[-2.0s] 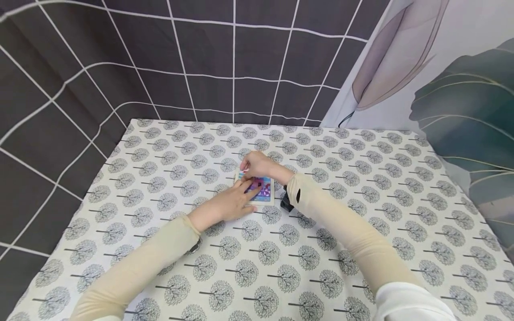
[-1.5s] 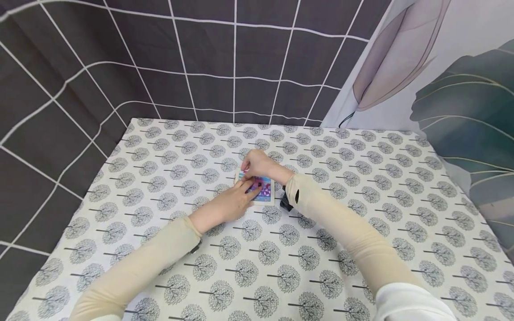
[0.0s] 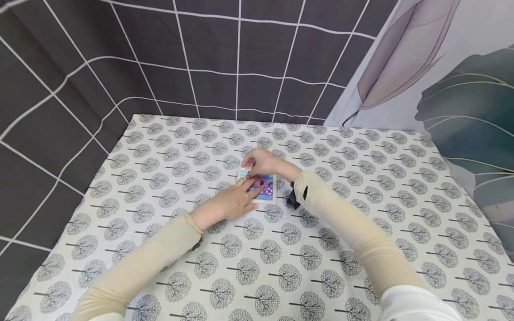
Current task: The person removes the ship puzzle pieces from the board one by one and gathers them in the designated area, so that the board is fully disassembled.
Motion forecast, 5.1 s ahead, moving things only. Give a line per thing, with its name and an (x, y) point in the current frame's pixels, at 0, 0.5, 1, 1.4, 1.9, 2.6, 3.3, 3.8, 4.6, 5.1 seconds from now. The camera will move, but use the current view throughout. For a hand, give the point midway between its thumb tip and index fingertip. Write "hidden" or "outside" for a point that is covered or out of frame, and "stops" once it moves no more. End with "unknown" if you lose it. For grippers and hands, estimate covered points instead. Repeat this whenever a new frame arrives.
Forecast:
teal and white striped puzzle piece: (245, 171) (245, 173) (245, 173) (245, 173) (252, 169) (274, 172) (286, 175) stops
left hand: (264, 196) (255, 201) (252, 202) (251, 202) unknown
right hand: (247, 174) (247, 175) (247, 175) (247, 174) (256, 170) (279, 174) (291, 178) (290, 177) (289, 177) (297, 174)

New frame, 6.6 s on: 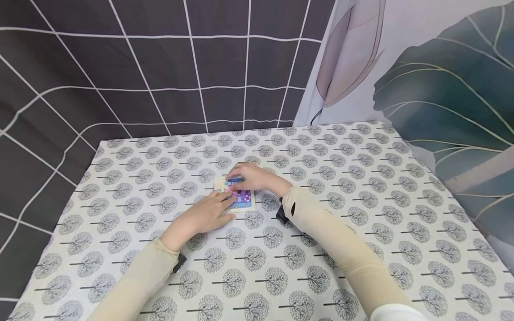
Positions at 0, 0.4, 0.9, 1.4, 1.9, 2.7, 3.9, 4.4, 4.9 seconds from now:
blue puzzle piece with ship windows: (235, 181) (232, 181) (232, 180) (231, 181) (231, 180) (233, 180) (256, 173) (270, 176) (279, 175)
left hand: (238, 206) (238, 206) (238, 206) (242, 203) (247, 200) (243, 209) unknown
right hand: (230, 184) (229, 185) (229, 186) (230, 186) (230, 183) (233, 185) (256, 175) (273, 177) (282, 177)

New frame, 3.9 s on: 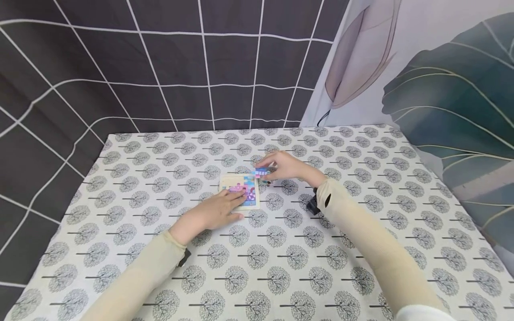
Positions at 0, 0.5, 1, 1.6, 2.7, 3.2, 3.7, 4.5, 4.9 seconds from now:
blue puzzle piece with ship windows: (262, 172) (276, 175) (285, 175) (286, 178) (286, 177) hidden hidden hidden hidden
right hand: (262, 174) (279, 177) (287, 177) (288, 180) (284, 177) (271, 175) (255, 181) (250, 186) (249, 187)

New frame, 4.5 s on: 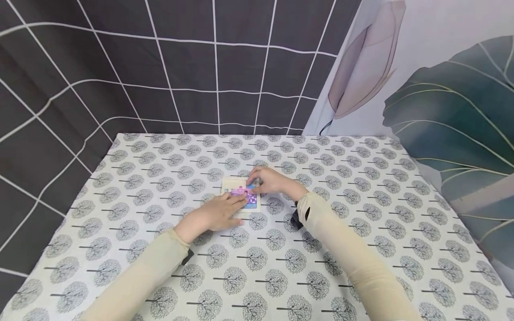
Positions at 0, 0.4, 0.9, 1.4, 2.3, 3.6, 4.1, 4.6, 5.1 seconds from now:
light blue sky puzzle piece: (251, 185) (250, 185) (251, 184) (251, 182) (261, 180) (302, 182) stops
right hand: (252, 189) (251, 190) (250, 188) (251, 185) (263, 181) (305, 183) (311, 183) (308, 184) (307, 184)

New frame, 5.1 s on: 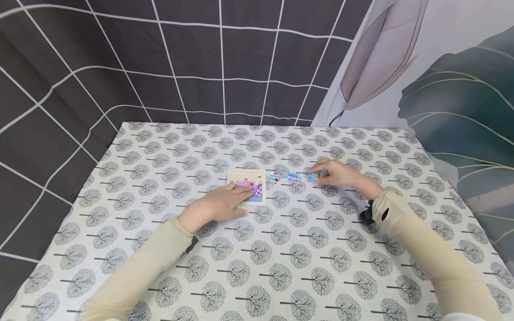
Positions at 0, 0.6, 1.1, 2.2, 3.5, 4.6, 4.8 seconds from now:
right hand: (315, 179) (315, 180) (314, 171) (265, 172) (235, 185) stops

